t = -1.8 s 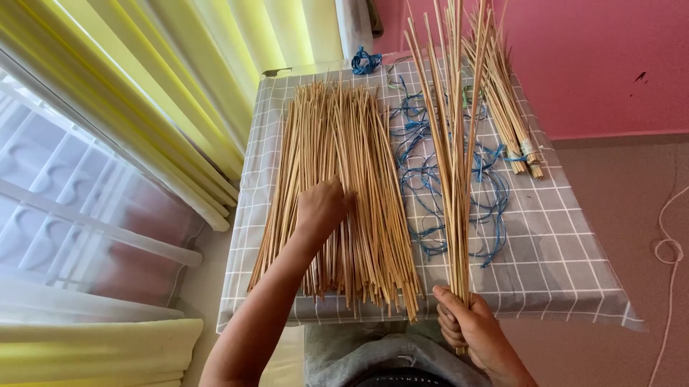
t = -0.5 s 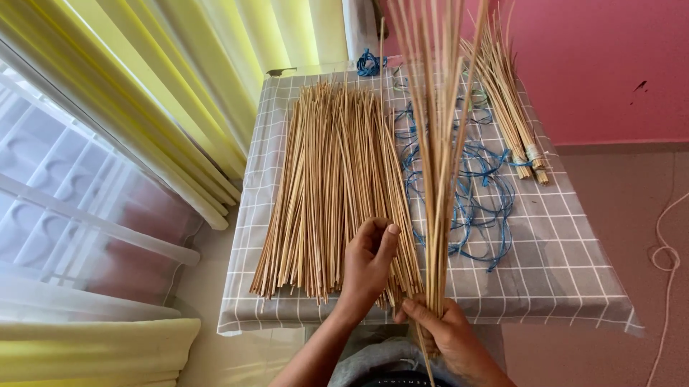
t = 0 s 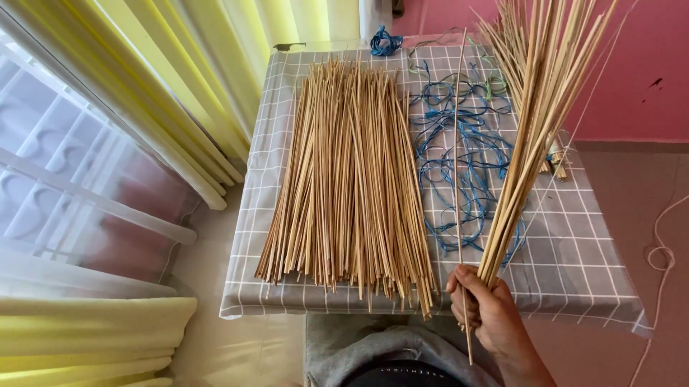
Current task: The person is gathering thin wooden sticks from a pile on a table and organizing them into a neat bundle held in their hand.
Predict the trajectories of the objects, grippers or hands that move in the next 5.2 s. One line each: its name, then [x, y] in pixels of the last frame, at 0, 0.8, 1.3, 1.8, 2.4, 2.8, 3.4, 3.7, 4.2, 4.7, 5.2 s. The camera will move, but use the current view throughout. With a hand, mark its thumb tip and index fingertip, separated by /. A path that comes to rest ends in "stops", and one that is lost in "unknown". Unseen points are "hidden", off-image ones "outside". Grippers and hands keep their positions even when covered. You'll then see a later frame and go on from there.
bundle of thin wooden sticks: [527, 161] [523, 164] [517, 163] [512, 163] [516, 168] [520, 168] [524, 166] [534, 165] [536, 171] stops
single thin wooden stick: [458, 199] [454, 205] [452, 208] [449, 207] [453, 210] [457, 210] [458, 210] [467, 209] [470, 213] stops
single thin wooden stick: hidden hidden hidden hidden hidden hidden hidden hidden hidden [317, 133] [315, 94]
right hand: [459, 272]/[449, 292] [459, 274]/[450, 295] [458, 276]/[449, 297] [455, 278]/[447, 300] [458, 280]/[449, 302] [461, 281]/[452, 301] [463, 279]/[454, 302] [470, 280]/[460, 302] stops

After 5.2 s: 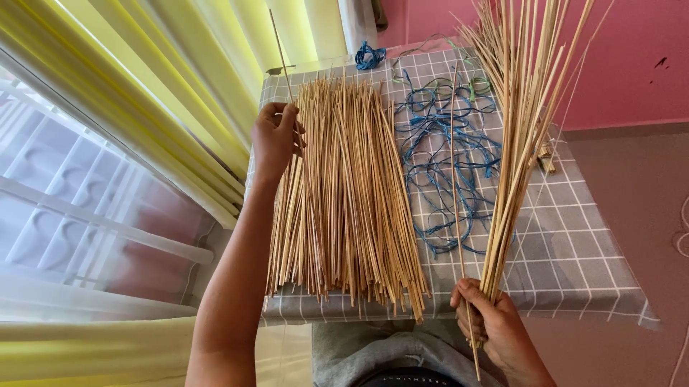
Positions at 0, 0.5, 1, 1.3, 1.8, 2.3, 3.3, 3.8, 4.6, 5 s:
bundle of thin wooden sticks: [516, 172] [513, 172] [509, 170] [496, 168] [410, 165] [456, 147] [414, 165] [367, 173] [349, 169] [369, 169]
left hand: [293, 106]/[296, 114] [319, 136]/[314, 137] [358, 177]/[337, 180] [349, 172]/[338, 184] [388, 209]/[421, 207] [484, 183]/[471, 222] [446, 223]/[445, 231] [407, 243]/[410, 293] [375, 206]/[379, 232] [382, 217]/[406, 216]
right hand: [463, 284]/[454, 306] [462, 285]/[453, 307] [459, 283]/[451, 306] [451, 280]/[444, 302] [402, 271]/[401, 295] [429, 245]/[430, 261] [419, 272]/[416, 279] [388, 287]/[390, 298] [379, 292]/[371, 291] [389, 273]/[392, 296]

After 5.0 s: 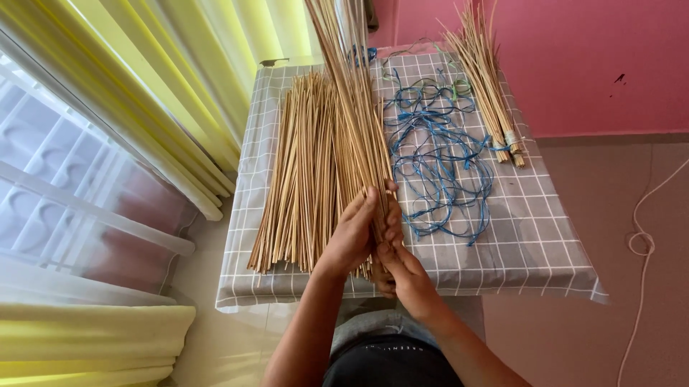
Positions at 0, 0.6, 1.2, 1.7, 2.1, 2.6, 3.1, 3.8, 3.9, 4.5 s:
bundle of thin wooden sticks: [366, 148] [402, 149] [407, 147] [395, 144] [376, 147] [373, 149] [370, 149] [364, 149] [362, 149] [356, 150]
left hand: [377, 190]/[398, 190] [393, 229]/[401, 240] [396, 244]/[412, 248] [392, 235]/[403, 248] [374, 230]/[388, 238] [372, 235]/[386, 236] [374, 236]/[369, 227] [370, 233]/[375, 236] [372, 234]/[375, 236] [364, 233]/[372, 231]
right hand: [380, 245]/[382, 266] [388, 185]/[364, 195] [389, 162]/[386, 197] [379, 157]/[375, 193] [368, 174]/[366, 179] [378, 208]/[383, 202] [373, 212]/[379, 204] [378, 209]/[382, 202] stops

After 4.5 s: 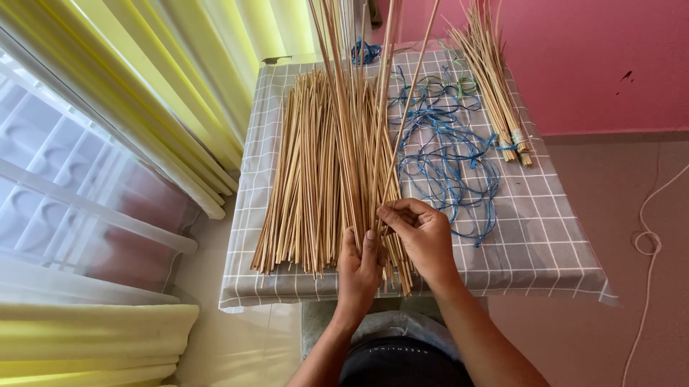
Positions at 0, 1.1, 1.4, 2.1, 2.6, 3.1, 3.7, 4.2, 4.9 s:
bundle of thin wooden sticks: [358, 151] [356, 151] [356, 152] [352, 152] [347, 152] [341, 152] stops
left hand: [366, 234]/[375, 232] [370, 236]/[370, 225] [369, 236]/[366, 223] [366, 234]/[375, 229] [367, 234]/[348, 225] [360, 233]/[352, 223] [368, 235]/[340, 228] [362, 237]/[341, 225] [361, 236]/[361, 222]

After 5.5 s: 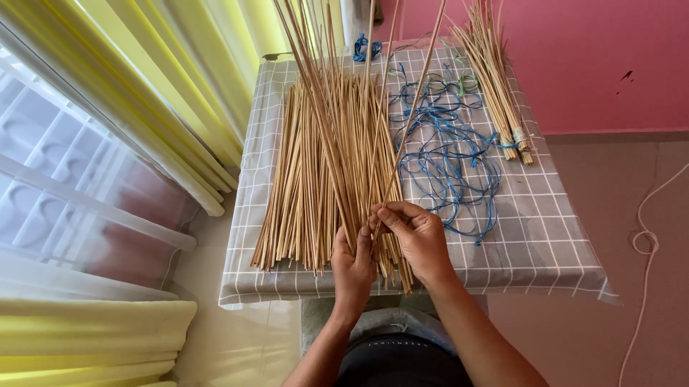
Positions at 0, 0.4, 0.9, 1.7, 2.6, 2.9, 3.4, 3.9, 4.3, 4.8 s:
left hand: [361, 229]/[366, 218] [361, 228]/[366, 227] [366, 230]/[368, 229] [369, 233]/[376, 223] [372, 230]/[352, 217] [370, 231]/[370, 220] [367, 233]/[366, 218] [370, 232]/[348, 220] stops

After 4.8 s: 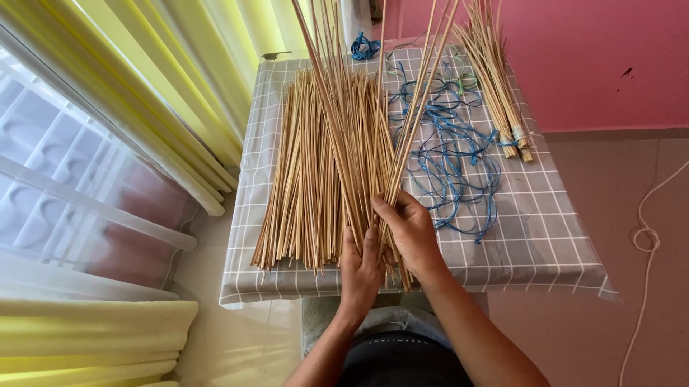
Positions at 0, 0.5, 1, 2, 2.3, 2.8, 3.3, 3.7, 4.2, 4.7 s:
bundle of thin wooden sticks: [353, 151] [351, 151] [358, 151] [358, 151] [357, 151] [362, 152] [365, 152] [362, 152] [363, 152] [372, 157]
left hand: [369, 229]/[349, 218] [367, 231]/[347, 218] [376, 234]/[353, 222] [377, 236]/[366, 220] [375, 236]/[367, 220] [378, 236]/[357, 224] [379, 238]/[356, 226] [377, 236]/[355, 224] [377, 237]/[356, 225] [381, 238]/[383, 224]
right hand: [372, 196]/[373, 193] [377, 197]/[375, 195] [374, 201]/[374, 196] [375, 199]/[378, 199] [383, 196]/[382, 196] [390, 196]/[387, 199] [377, 199]/[381, 200] [377, 197]/[383, 197] stops

